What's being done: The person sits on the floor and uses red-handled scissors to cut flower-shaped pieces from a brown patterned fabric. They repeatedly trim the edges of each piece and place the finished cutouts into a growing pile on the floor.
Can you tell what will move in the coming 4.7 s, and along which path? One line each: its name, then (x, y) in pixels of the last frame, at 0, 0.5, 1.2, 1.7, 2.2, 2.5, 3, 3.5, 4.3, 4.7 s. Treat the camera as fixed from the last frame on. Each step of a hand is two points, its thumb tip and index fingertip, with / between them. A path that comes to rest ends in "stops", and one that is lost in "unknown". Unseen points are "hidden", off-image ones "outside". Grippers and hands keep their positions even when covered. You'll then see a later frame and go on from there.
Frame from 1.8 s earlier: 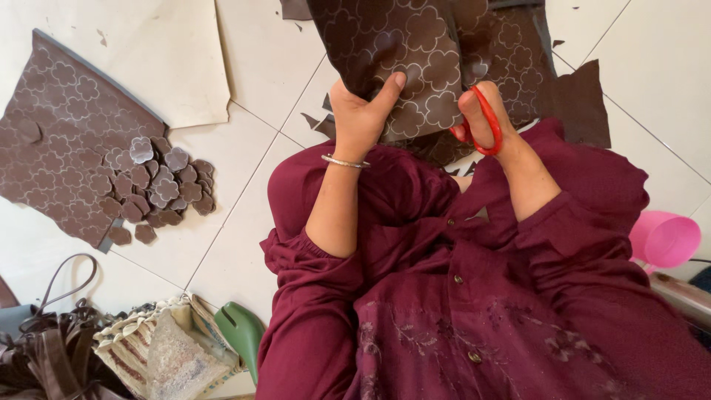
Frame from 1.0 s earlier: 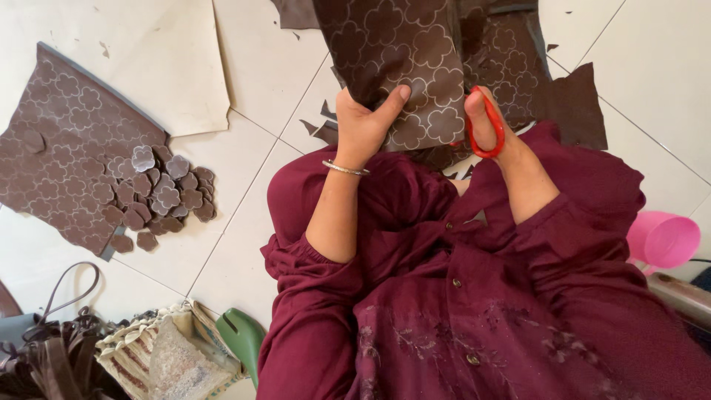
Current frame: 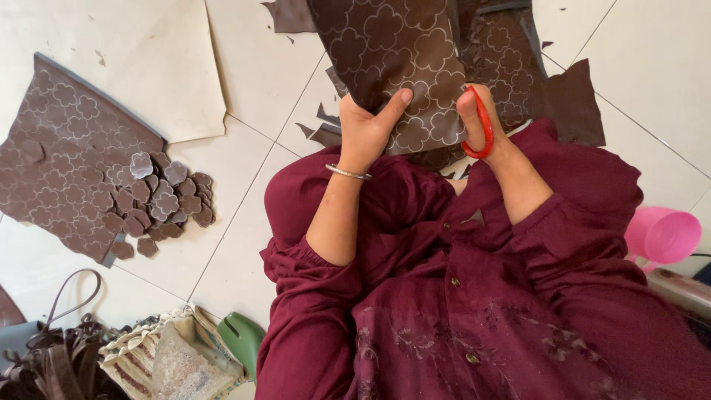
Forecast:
red-handled scissors: (470, 93) (471, 90) (473, 85) (477, 82) (480, 80) (482, 77) (483, 76) (486, 76) (534, 51) outside
brown flower-patterned fabric piece: (397, 71) (397, 72) (401, 73) (404, 73) (407, 74) (412, 74) (412, 73) (417, 75) (380, 52) (352, 59)
left hand: (408, 95)/(401, 72) (409, 96)/(403, 78) (411, 101)/(407, 86) (413, 105)/(411, 84) (416, 107)/(412, 81) (418, 111)/(416, 85) (417, 111)/(414, 87) (418, 113)/(416, 89) (388, 90)/(381, 81) (367, 88)/(360, 80)
right hand: (468, 101)/(466, 111) (464, 102)/(455, 108) (472, 97)/(460, 101) (478, 93)/(463, 98) (478, 91)/(472, 100) (485, 87)/(462, 94) (488, 79)/(459, 100) (497, 64)/(445, 82) (533, 43)/(494, 73) outside

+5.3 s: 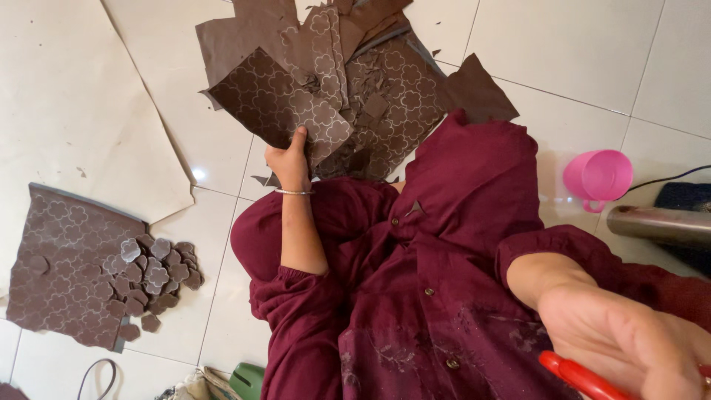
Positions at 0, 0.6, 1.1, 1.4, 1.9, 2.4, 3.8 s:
red-handled scissors: (583, 378) (456, 181) (450, 204) (466, 165) (511, 42) (462, 36) (445, 26)
brown flower-patterned fabric piece: (280, 106) (292, 112) (310, 131) (352, 135) (364, 92) (325, 68) (363, 77)
left hand: (302, 123)/(292, 115) (335, 151)/(317, 135) (359, 177)/(350, 160) (391, 186)/(384, 167) (299, 168)/(287, 128) (291, 124)/(279, 113) (321, 112)/(312, 98)
right hand: (688, 384)/(652, 383) (445, 199)/(435, 193) (442, 226)/(427, 212) (430, 196)/(426, 188) (463, 68)/(478, 57) (422, 29)/(433, 20) (420, 46)/(422, 26)

